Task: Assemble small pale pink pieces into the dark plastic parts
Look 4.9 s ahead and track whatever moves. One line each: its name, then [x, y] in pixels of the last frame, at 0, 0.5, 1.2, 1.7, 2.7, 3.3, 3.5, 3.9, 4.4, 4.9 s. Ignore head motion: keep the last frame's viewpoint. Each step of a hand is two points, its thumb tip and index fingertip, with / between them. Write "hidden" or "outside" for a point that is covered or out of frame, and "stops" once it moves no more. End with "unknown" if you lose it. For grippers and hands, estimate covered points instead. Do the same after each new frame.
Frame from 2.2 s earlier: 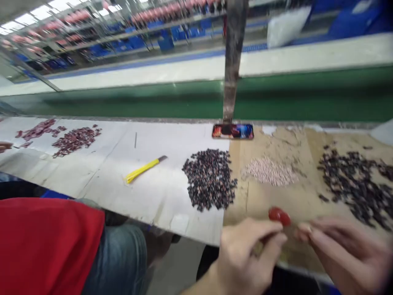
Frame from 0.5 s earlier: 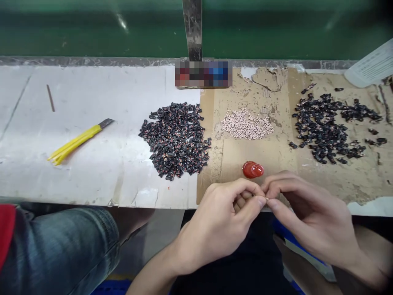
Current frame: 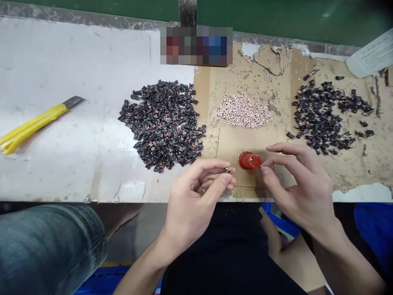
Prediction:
small dark plastic part: [227, 170] [224, 168] [241, 173] [268, 186] [274, 187] [292, 188] [308, 205] [323, 217] [323, 227] [328, 229]
tiny pale pink piece: [261, 166] [263, 168] [288, 180] [277, 187] [276, 187] [295, 187] [310, 203] [320, 213] [323, 223] [326, 225]
left hand: [232, 174]/[228, 170] [225, 171]/[228, 167] [242, 173]/[239, 166] [268, 185]/[262, 174] [276, 182]/[264, 175] [294, 188]/[288, 183] [291, 212]/[326, 216] [299, 226]/[349, 229] [302, 238]/[355, 259] [303, 236]/[372, 264]
right hand: [265, 167]/[265, 166] [266, 168]/[267, 167] [284, 181]/[286, 185] [275, 188]/[280, 193] [264, 191]/[287, 179] [276, 194]/[299, 189] [285, 209]/[314, 206] [305, 224]/[320, 222] [332, 240]/[327, 234] [314, 238]/[334, 240]

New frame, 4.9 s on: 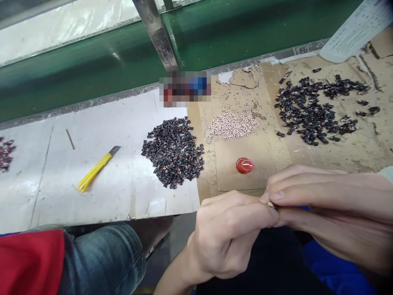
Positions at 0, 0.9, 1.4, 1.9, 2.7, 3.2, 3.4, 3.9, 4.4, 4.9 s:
tiny pale pink piece: hidden hidden hidden hidden hidden hidden hidden hidden [238, 132] [245, 165]
left hand: [262, 216]/[290, 223] [261, 219]/[285, 224] [265, 215]/[271, 203] [267, 209]/[273, 205] [199, 147]/[203, 150] [191, 146]/[193, 143] [194, 149]/[192, 146] [198, 148]/[198, 147] [214, 151]/[217, 147] [242, 168]/[250, 167]
right hand: [267, 216]/[270, 213] [268, 218]/[272, 219] [276, 220]/[270, 220] [274, 206]/[265, 209] [246, 125]/[243, 122] [234, 121]/[227, 128] [234, 121]/[227, 125] [235, 120]/[229, 123] [235, 135]/[238, 129] [244, 174]/[248, 158]

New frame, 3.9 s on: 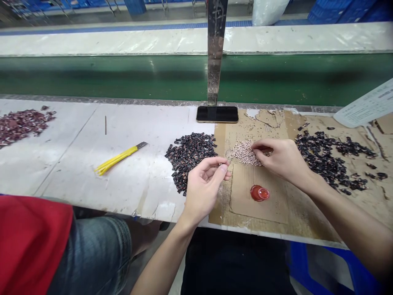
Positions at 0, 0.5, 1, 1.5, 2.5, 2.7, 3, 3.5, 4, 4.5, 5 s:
small dark plastic part: hidden hidden hidden hidden [236, 192] [236, 191] [237, 191] [268, 203] [270, 207] [279, 207] hidden
tiny pale pink piece: hidden [264, 161] [274, 191] [274, 197] [268, 198] [268, 198] [271, 199] [279, 205] [272, 206] [279, 205] hidden
left hand: [228, 165]/[227, 164] [244, 172]/[248, 169] [269, 193]/[278, 194] [268, 199]/[273, 203] [237, 196]/[239, 191] [236, 195]/[238, 190] [239, 195]/[243, 189] [267, 204]/[269, 197] [269, 207]/[270, 199] [293, 213]/[267, 204] [218, 157]/[220, 153]
right hand: [257, 150]/[250, 151] [261, 163]/[263, 159] [273, 199]/[276, 186] [274, 197]/[275, 196] [272, 200]/[270, 197] [273, 200]/[271, 198] [274, 201]/[273, 199] [279, 204]/[278, 207] [273, 208]/[274, 210] [278, 214]/[280, 208] [310, 165]/[309, 166]

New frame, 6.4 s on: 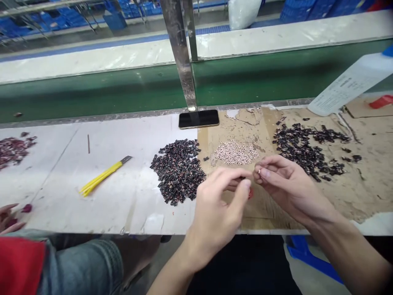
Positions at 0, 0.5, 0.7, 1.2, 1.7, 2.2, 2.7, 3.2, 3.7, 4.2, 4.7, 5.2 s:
small dark plastic part: hidden hidden hidden hidden [218, 189] [217, 189] [262, 202] [264, 205] [264, 205] [269, 181] hidden hidden
tiny pale pink piece: [259, 171] [271, 186] [270, 193] [263, 198] [255, 197] [250, 196] [275, 200] [269, 206] [265, 203] hidden hidden hidden
left hand: [245, 181]/[253, 178] [265, 191]/[273, 189] [265, 194]/[271, 194] [254, 199]/[260, 201] [222, 193]/[223, 186] [219, 193]/[218, 187] [260, 204]/[260, 194] [262, 205]/[258, 198] [265, 204]/[257, 200] [245, 179]/[240, 166] [205, 158]/[213, 159] [196, 173]/[197, 172]
right hand: [261, 171]/[262, 165] [272, 191]/[277, 180] [272, 196]/[271, 191] [260, 199]/[260, 201] [261, 199]/[258, 197] [256, 199]/[252, 196] [273, 199]/[272, 201] [269, 205]/[270, 210] [267, 210]/[271, 204] [275, 182]/[271, 179] [279, 155]/[274, 153] [237, 153]/[232, 157]

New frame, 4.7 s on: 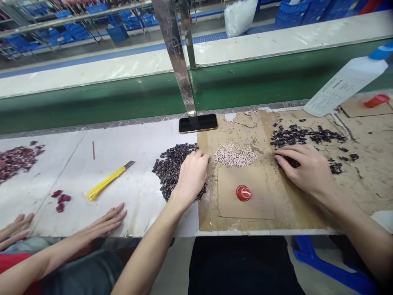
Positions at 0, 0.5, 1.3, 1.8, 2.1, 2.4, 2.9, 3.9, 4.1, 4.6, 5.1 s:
small dark plastic part: hidden [196, 176] [203, 177] hidden hidden hidden hidden [207, 194] [221, 197] [245, 206] [246, 206]
tiny pale pink piece: hidden hidden hidden [246, 179] [244, 183] [245, 194] [248, 201] [249, 196] [254, 197] [252, 204] [247, 205]
left hand: [204, 161]/[211, 162] [195, 175]/[196, 175] [208, 181]/[209, 175] [238, 188]/[245, 185] [237, 188]/[244, 187] [243, 194]/[245, 199] [245, 203]/[247, 208] [208, 197]/[210, 193] [222, 200]/[223, 195] [247, 207]/[246, 201] [244, 206]/[242, 202]
right hand: [275, 156]/[271, 155] [235, 155]/[230, 160] [238, 152]/[232, 151] [245, 181]/[247, 175] [244, 190]/[244, 181] [245, 195]/[244, 194] [250, 203]/[247, 204] [253, 196]/[252, 196] [255, 196]/[255, 199] [252, 205]/[252, 208] [250, 209]/[247, 202]

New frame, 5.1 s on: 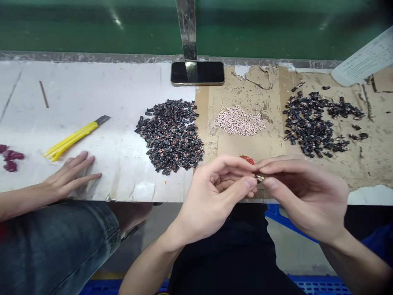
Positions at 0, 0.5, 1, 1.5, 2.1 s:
left hand: [257, 178]/[256, 174] [261, 176]/[257, 165] [259, 174]/[256, 157] [180, 131]/[187, 131] [169, 121]/[177, 131]
right hand: [259, 181]/[264, 174] [256, 185]/[279, 166] [266, 176]/[273, 171] unknown

